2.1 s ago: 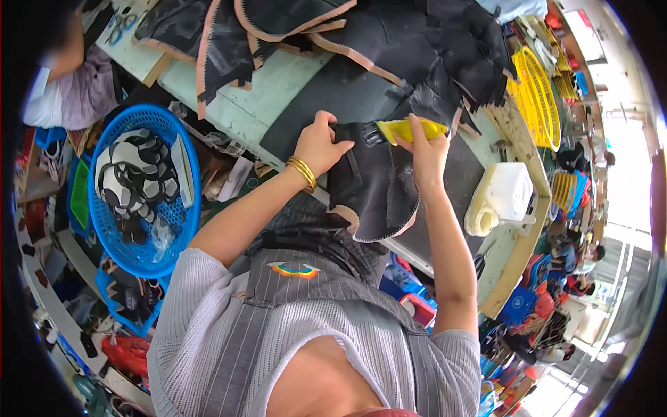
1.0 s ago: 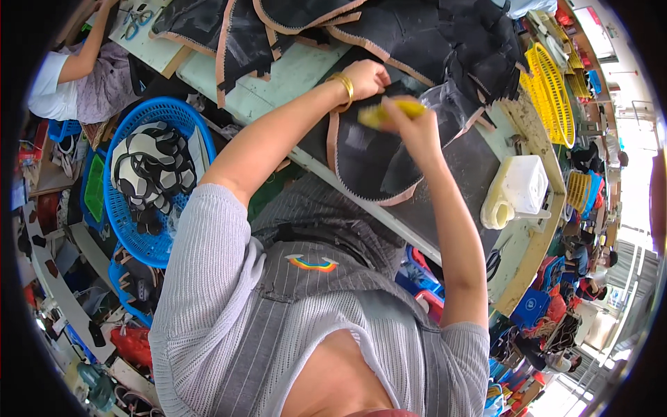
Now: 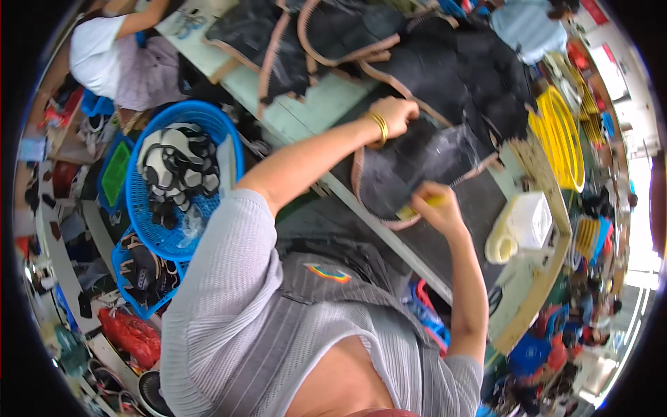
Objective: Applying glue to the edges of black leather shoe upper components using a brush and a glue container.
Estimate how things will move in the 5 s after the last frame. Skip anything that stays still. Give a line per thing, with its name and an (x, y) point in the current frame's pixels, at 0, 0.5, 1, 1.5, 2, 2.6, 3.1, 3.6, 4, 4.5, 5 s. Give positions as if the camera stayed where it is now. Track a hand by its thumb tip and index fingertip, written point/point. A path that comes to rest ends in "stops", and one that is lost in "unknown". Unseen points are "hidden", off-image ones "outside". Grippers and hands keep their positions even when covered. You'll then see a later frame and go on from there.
yellow glue brush: (420, 206) (498, 248) (520, 266) (523, 272) (466, 179) (458, 169) (469, 213) (457, 165) (474, 163) (445, 221) (468, 292)
black leather shoe upper with tan trim: (417, 165) outside outside stops
black leather shoe upper with tan trim: (432, 73) (432, 73) (450, 93) (412, 191) (385, 208) (381, 206) (387, 205) (385, 205) (383, 209) (383, 212) (410, 196)
left hand: (403, 119)/(412, 115) outside (395, 67)/(411, 71) (421, 217)/(436, 187) (421, 189)/(428, 180) (410, 174)/(408, 158) (417, 171)/(417, 153) (426, 162)/(426, 161) (427, 162)/(428, 162) (427, 156)/(427, 152) (438, 137)/(440, 133)
right hand: (412, 200)/(418, 204) (504, 239)/(499, 245) (527, 263)/(524, 262) (529, 262)/(524, 263) (469, 171)/(465, 176) (457, 159)/(454, 164) (466, 203)/(466, 208) (450, 161)/(454, 156) (467, 158)/(470, 155) (437, 217)/(440, 209) (459, 286)/(465, 272)

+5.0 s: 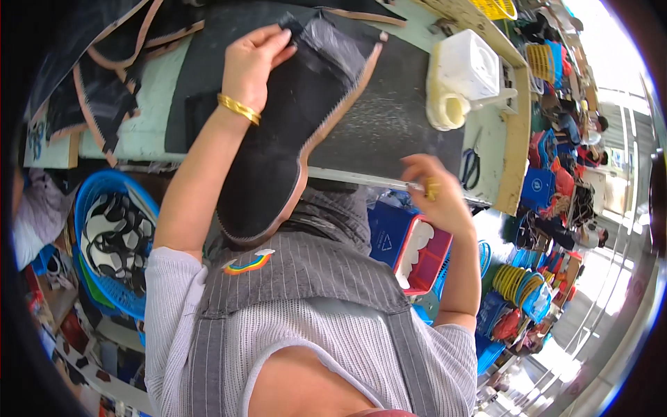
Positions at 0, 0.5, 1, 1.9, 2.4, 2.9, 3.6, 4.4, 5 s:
yellow glue brush: (428, 189) (470, 118) (340, 32) (481, 113) (349, 39) (274, 50) (279, 103) (483, 115) (254, 67)
black leather shoe upper with tan trim: (292, 120) (300, 82) (293, 105) (302, 85) (308, 100) (299, 99) (298, 77) (313, 78) (318, 83)
left hand: (285, 34)/(288, 28) (257, 75)/(249, 45) (264, 88)/(249, 59) (254, 52)/(248, 52) (244, 92)/(248, 94) (245, 95)/(250, 92) (267, 32)/(274, 27) (246, 65)/(251, 51) (255, 57)/(263, 49)
right hand: (414, 186)/(413, 167) (473, 96)/(467, 96) (336, 16)/(335, 27) (489, 102)/(480, 104) (351, 18)/(345, 27) (267, 33)/(270, 42) (271, 113)/(269, 108) (484, 102)/(481, 104) (237, 64)/(245, 69)

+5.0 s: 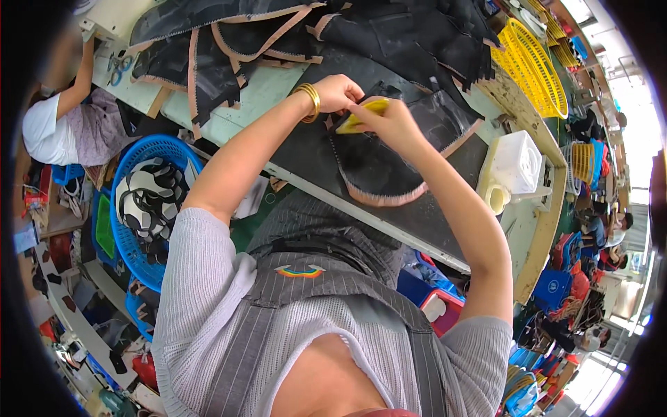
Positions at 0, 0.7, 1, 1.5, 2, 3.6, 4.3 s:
yellow glue brush: (362, 116) (395, 148) (443, 178) (486, 234) (501, 242) (419, 167) (383, 136)
black leather shoe upper with tan trim: (401, 146) (394, 132) (406, 134) (425, 144) outside (192, 1) (192, 1)
black leather shoe upper with tan trim: (391, 44) (391, 44) (391, 44) (391, 44) (391, 44) (354, 106) (357, 111)
left hand: (356, 104)/(362, 100) (376, 95)/(394, 92) (366, 91)/(381, 89) (385, 78)/(398, 74) unknown
right hand: (351, 107)/(352, 113) (387, 150)/(391, 145) (441, 176)/(444, 174) (482, 227)/(490, 224) (502, 236)/(505, 238) (413, 168)/(422, 151) (394, 142)/(400, 114)

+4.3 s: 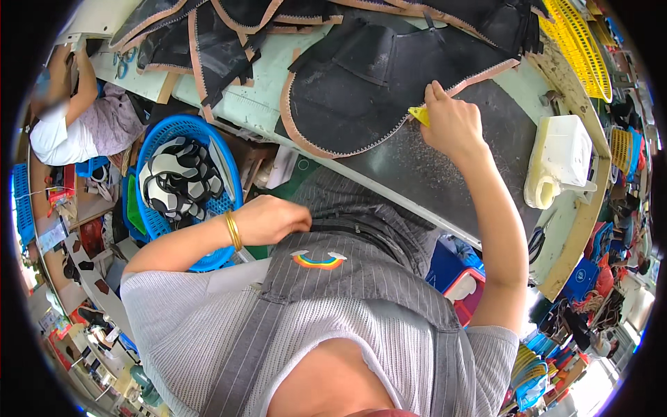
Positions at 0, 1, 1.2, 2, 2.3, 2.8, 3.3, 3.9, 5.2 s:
yellow glue brush: (420, 115) (575, 243) (545, 232) (469, 97) (464, 103) (480, 110) (464, 95) (463, 88) (509, 173)
black leather shoe upper with tan trim: (391, 83) (361, 141) (362, 143) (373, 164) (377, 166) (368, 159) (375, 159) (373, 158) (381, 148)
left hand: (305, 232)/(305, 222) (437, 104)/(447, 89) (438, 117)/(445, 108) (418, 136)/(417, 119) (399, 111)/(398, 87) (395, 103)/(390, 83) (399, 106)/(396, 92) (405, 93)/(407, 89) (406, 85)/(405, 85)
right hand: (433, 122)/(440, 90) (584, 242)/(585, 240) (559, 230)/(557, 227) (466, 78)/(464, 89) (453, 91)/(458, 102) (474, 101)/(475, 111) (454, 82)/(461, 94) (449, 85)/(452, 82) (506, 165)/(505, 167)

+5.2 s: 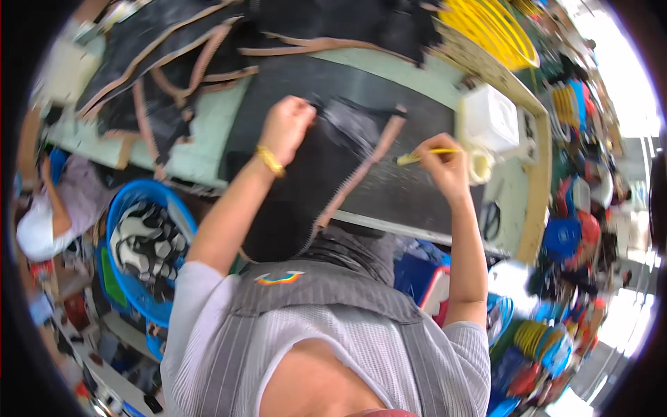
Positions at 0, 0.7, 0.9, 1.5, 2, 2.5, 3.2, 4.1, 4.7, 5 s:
yellow glue brush: (427, 154) (402, 91) (359, 101) (438, 138) (454, 140) (294, 117) (340, 140) (395, 118) (391, 138) (384, 160)
black leather shoe upper with tan trim: (307, 172) (321, 137) (325, 143) (329, 147) (329, 144) (344, 149) (343, 113) (342, 119) (345, 129) (346, 116)
left hand: (312, 109)/(312, 110) (296, 138)/(292, 106) (300, 142)/(290, 117) (289, 131)/(283, 124) (273, 142)/(276, 129) (274, 149)/(264, 139) (295, 93)/(289, 86) (322, 183)/(331, 182) (299, 181)/(298, 186) (293, 166)/(288, 161)
right hand: (421, 148)/(422, 151) (412, 76)/(401, 80) (350, 94)/(353, 98) (442, 128)/(437, 131) (468, 124)/(459, 123) (291, 93)/(293, 105) (333, 139)/(335, 139) (398, 113)/(396, 121) (381, 125)/(380, 128) (381, 148)/(382, 154)

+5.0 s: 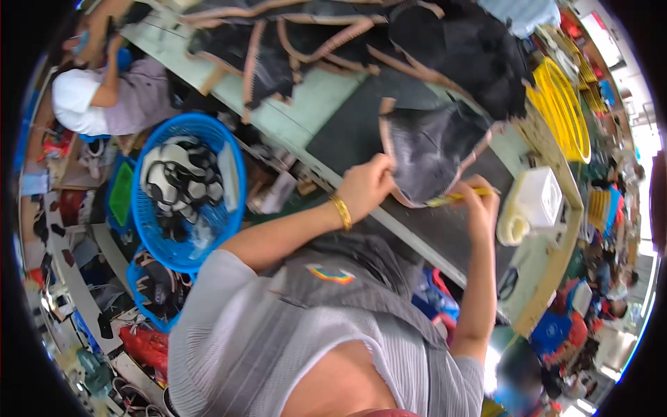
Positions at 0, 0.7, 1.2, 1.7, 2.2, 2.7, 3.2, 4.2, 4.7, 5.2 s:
yellow glue brush: (460, 196) (510, 233) (536, 255) (526, 247) (464, 146) (459, 176) (533, 231) (492, 153) (422, 165) (434, 179)
black leather shoe upper with tan trim: (432, 148) outside outside outside outside outside outside outside hidden hidden
black leather shoe upper with tan trim: (453, 57) (453, 57) (474, 70) (389, 173) (383, 187) (382, 188) (397, 178) (393, 186) (386, 184) (380, 182)
left hand: (388, 168)/(386, 163) outside (425, 49)/(445, 49) (425, 187)/(438, 164) (416, 168)/(419, 156) (411, 153)/(410, 128) (424, 135)/(421, 134) (428, 136)/(429, 131) (362, 202)/(371, 187) (381, 149)/(378, 143)
right hand: (462, 185)/(459, 190) (520, 224)/(514, 227) (546, 255)/(539, 253) (535, 232)/(529, 234) (464, 131)/(462, 141) (456, 162)/(457, 164) (537, 221)/(530, 221) (484, 143)/(485, 146) (425, 148)/(420, 157) (431, 167)/(431, 172)

